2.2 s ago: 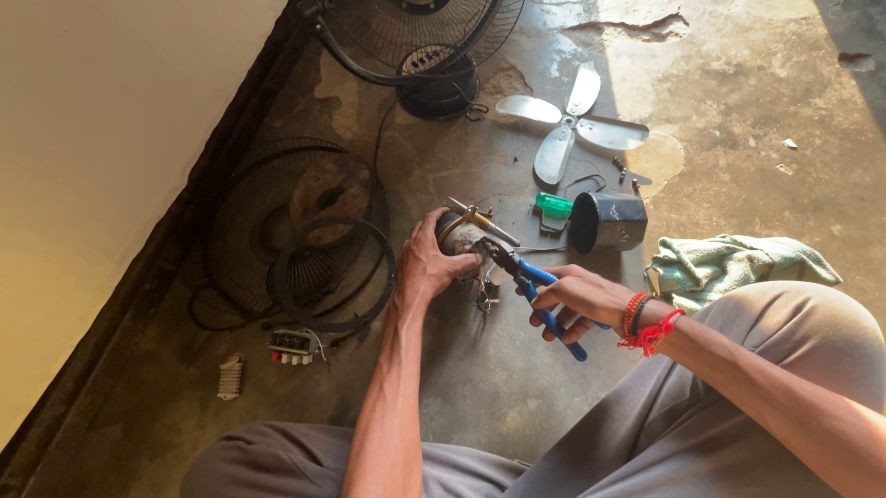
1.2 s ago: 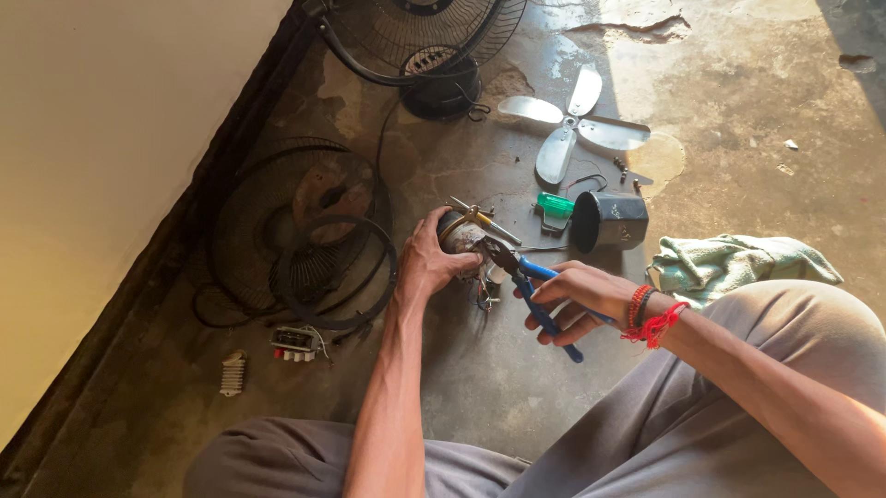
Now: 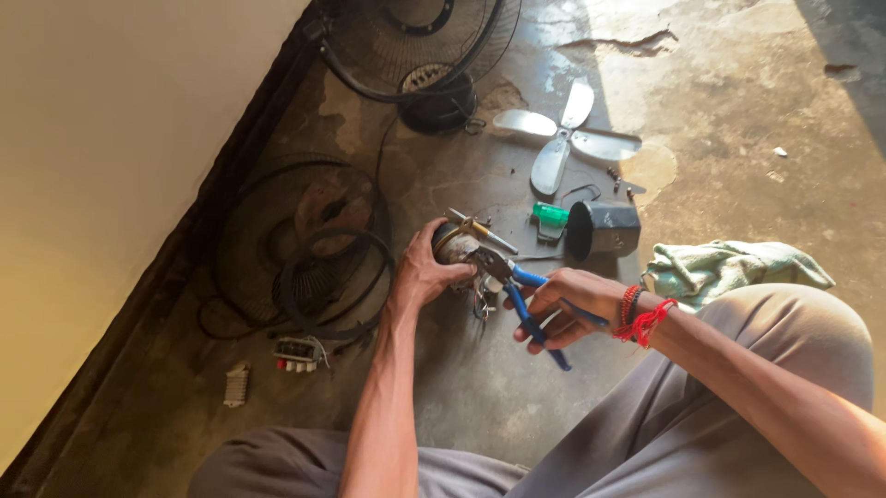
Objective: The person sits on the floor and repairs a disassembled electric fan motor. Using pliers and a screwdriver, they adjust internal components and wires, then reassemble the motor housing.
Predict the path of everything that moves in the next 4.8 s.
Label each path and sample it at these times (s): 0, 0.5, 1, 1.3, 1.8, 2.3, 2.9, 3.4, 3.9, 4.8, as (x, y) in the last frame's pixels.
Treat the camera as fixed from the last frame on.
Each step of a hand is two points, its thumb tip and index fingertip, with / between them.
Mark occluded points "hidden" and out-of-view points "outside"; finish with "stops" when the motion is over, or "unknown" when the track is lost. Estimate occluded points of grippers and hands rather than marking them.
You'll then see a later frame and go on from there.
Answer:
blue-handled pliers: (518, 284) (521, 292) (546, 299) stops
round metal fan motor: (458, 250) (448, 256) (437, 255) (442, 258) (443, 269) (443, 288) (437, 293) (440, 294) (460, 271) (463, 271)
long thin bolt: hidden hidden hidden hidden hidden (440, 212) (401, 246) (393, 253) (397, 253) (424, 244)
left hand: (470, 272)/(442, 219) (461, 275)/(429, 224) (446, 273)/(415, 229) (455, 275)/(419, 234) (458, 263)/(408, 220) (452, 217)/(448, 225) (403, 234)/(415, 246) (391, 242)/(406, 253) (397, 243)/(407, 247) (425, 237)/(404, 234)
right hand: (532, 307)/(518, 311) (550, 323)/(534, 308) (540, 261)/(538, 257) (487, 224)/(480, 214) (513, 233)/(512, 221) (463, 250)/(463, 251) (484, 284)/(470, 275) (437, 334)/(474, 294) (468, 306)/(488, 253) (493, 264)/(503, 258)

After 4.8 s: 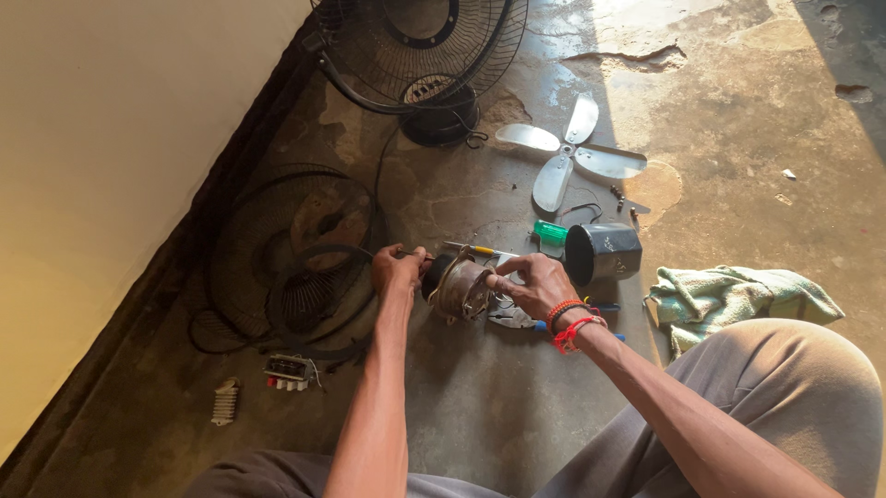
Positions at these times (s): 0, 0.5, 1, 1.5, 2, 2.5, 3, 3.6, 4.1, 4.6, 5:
round metal fan motor: (458, 285) (466, 285) (471, 301) (471, 300) (471, 293) stops
left hand: (421, 249)/(400, 245) (430, 247)/(411, 245) (435, 255)/(412, 239) (443, 256)/(429, 241) (434, 265)/(414, 265) (430, 255)/(429, 274) (433, 260)/(434, 274) (432, 259)/(433, 266) (439, 255)/(439, 259) (438, 253)/(438, 258) (425, 261)/(429, 259)
right hand: (489, 281)/(499, 273) (469, 322)/(511, 294) (483, 344)/(494, 300) (477, 344)/(486, 288) (471, 326)/(494, 270) (465, 325)/(488, 265) (461, 324)/(489, 263) (457, 319)/(493, 267) (456, 317)/(496, 267) (454, 316)/(495, 273) (450, 318)/(489, 267)

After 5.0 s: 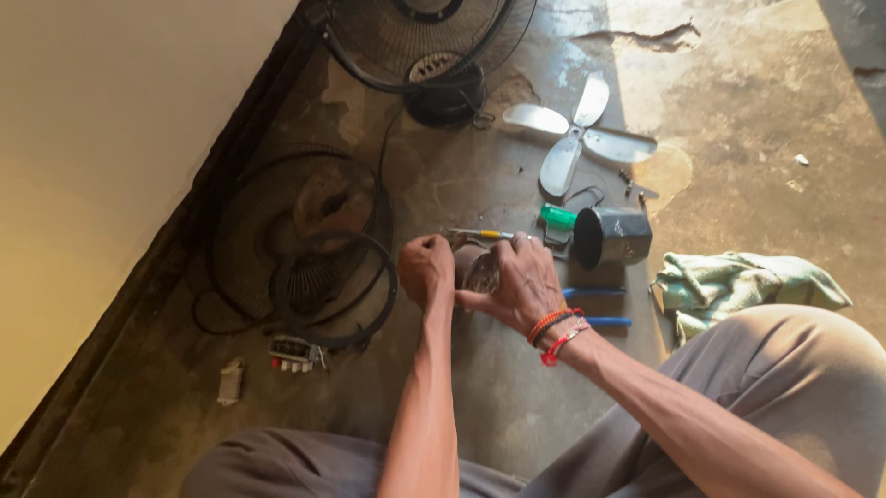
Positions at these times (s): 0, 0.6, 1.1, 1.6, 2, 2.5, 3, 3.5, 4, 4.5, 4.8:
black plastic motor cover: (612, 237) (612, 237) (612, 237) (612, 237) (598, 246) (608, 266) (585, 247) stops
short black wire: (588, 188) (588, 188) (588, 188) (579, 194) (573, 199) (529, 214) (502, 223) (496, 213) (488, 223) (475, 223) (479, 222)
left hand: (430, 243)/(433, 241) (428, 243)/(432, 245) (417, 240)/(419, 251) (413, 239)/(417, 245) (411, 234)/(414, 245) (422, 212)/(413, 221) (495, 231)/(494, 225) (493, 207)/(489, 206) (485, 220)/(477, 219) (471, 217)/(468, 225) (473, 221)/(472, 221)
right hand: (456, 299)/(496, 248) (450, 293)/(491, 241) (536, 257)/(525, 254) (576, 184)/(569, 177) (580, 197)/(575, 193) (539, 219)/(532, 216) (508, 229)/(512, 222) (504, 218)/(489, 216) (498, 227)/(495, 225) (481, 232)/(487, 218) (484, 229)/(488, 217)

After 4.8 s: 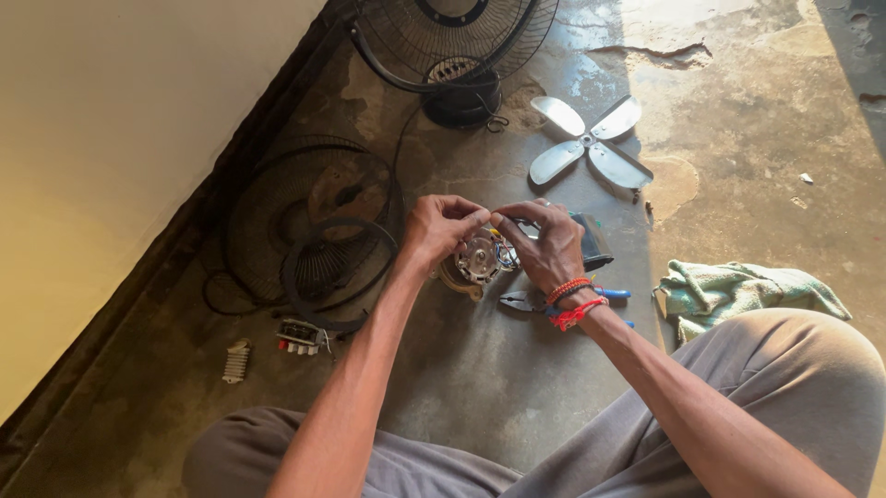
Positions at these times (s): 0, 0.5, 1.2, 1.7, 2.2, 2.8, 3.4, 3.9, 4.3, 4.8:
short black wire: (491, 214) (490, 216) (502, 209) (490, 213) (478, 227) (472, 227) (469, 230) (472, 225) (472, 229) (499, 217)
left hand: (486, 213)/(485, 214) (482, 215)/(480, 218) (491, 211)/(495, 203) (483, 207)/(478, 192) (471, 247)/(463, 228) stops
right hand: (497, 220)/(501, 210) (501, 224)/(501, 212) (511, 212)/(514, 207) (497, 221)/(498, 212) (490, 235)/(492, 227) (480, 240)/(481, 232) (480, 239)/(478, 230) (481, 228)/(481, 220) (486, 235)/(482, 229) (520, 210)/(521, 208)

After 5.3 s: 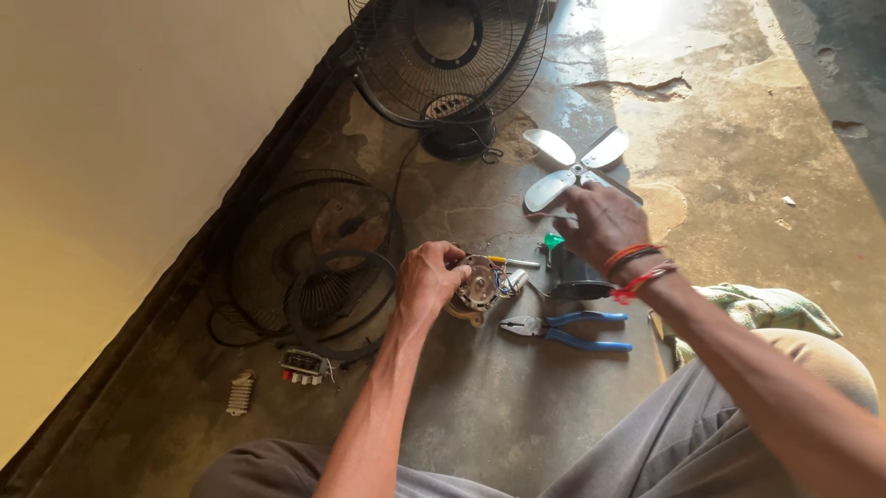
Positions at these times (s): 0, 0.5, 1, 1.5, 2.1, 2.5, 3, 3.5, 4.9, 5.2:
short black wire: (519, 235) (537, 237) (546, 237) (541, 245) stops
right hand: (553, 225)/(560, 211) (555, 254)/(561, 228) (564, 237)/(567, 216) (547, 220)/(541, 206) (617, 194)/(565, 166) (628, 206)/(590, 165) (623, 213)/(586, 172) (615, 215)/(572, 177) (606, 212)/(563, 188) (598, 212)/(555, 196)

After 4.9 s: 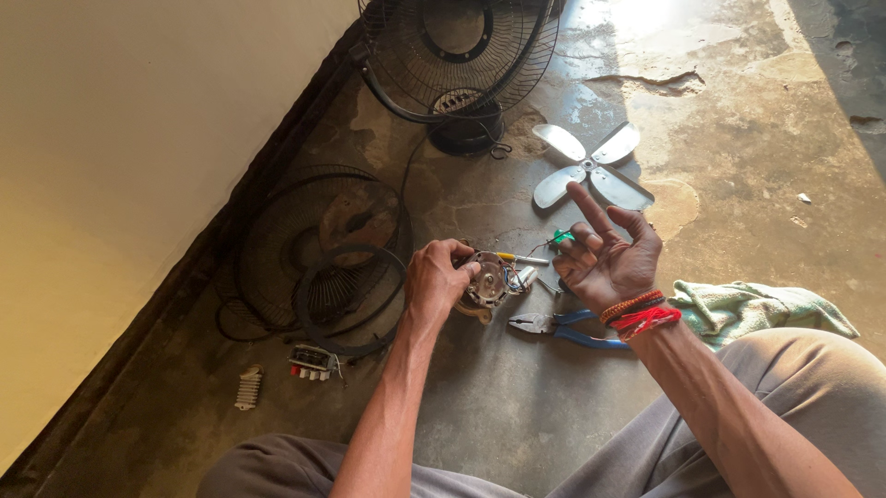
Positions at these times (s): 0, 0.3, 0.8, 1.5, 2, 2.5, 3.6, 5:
short black wire: (541, 245) (543, 245) (568, 222) stops
left hand: (477, 267)/(469, 252) (477, 267)/(470, 253) (428, 237)/(426, 231) (436, 265)/(442, 259) (445, 265)/(451, 258) (430, 268)/(441, 262) (438, 269)/(446, 260) (438, 265)/(451, 260)
right hand: (614, 211)/(570, 187) (606, 212)/(561, 195) (565, 215)/(577, 203) (476, 308)/(491, 244) (477, 306)/(491, 244) (473, 308)/(489, 244) stops

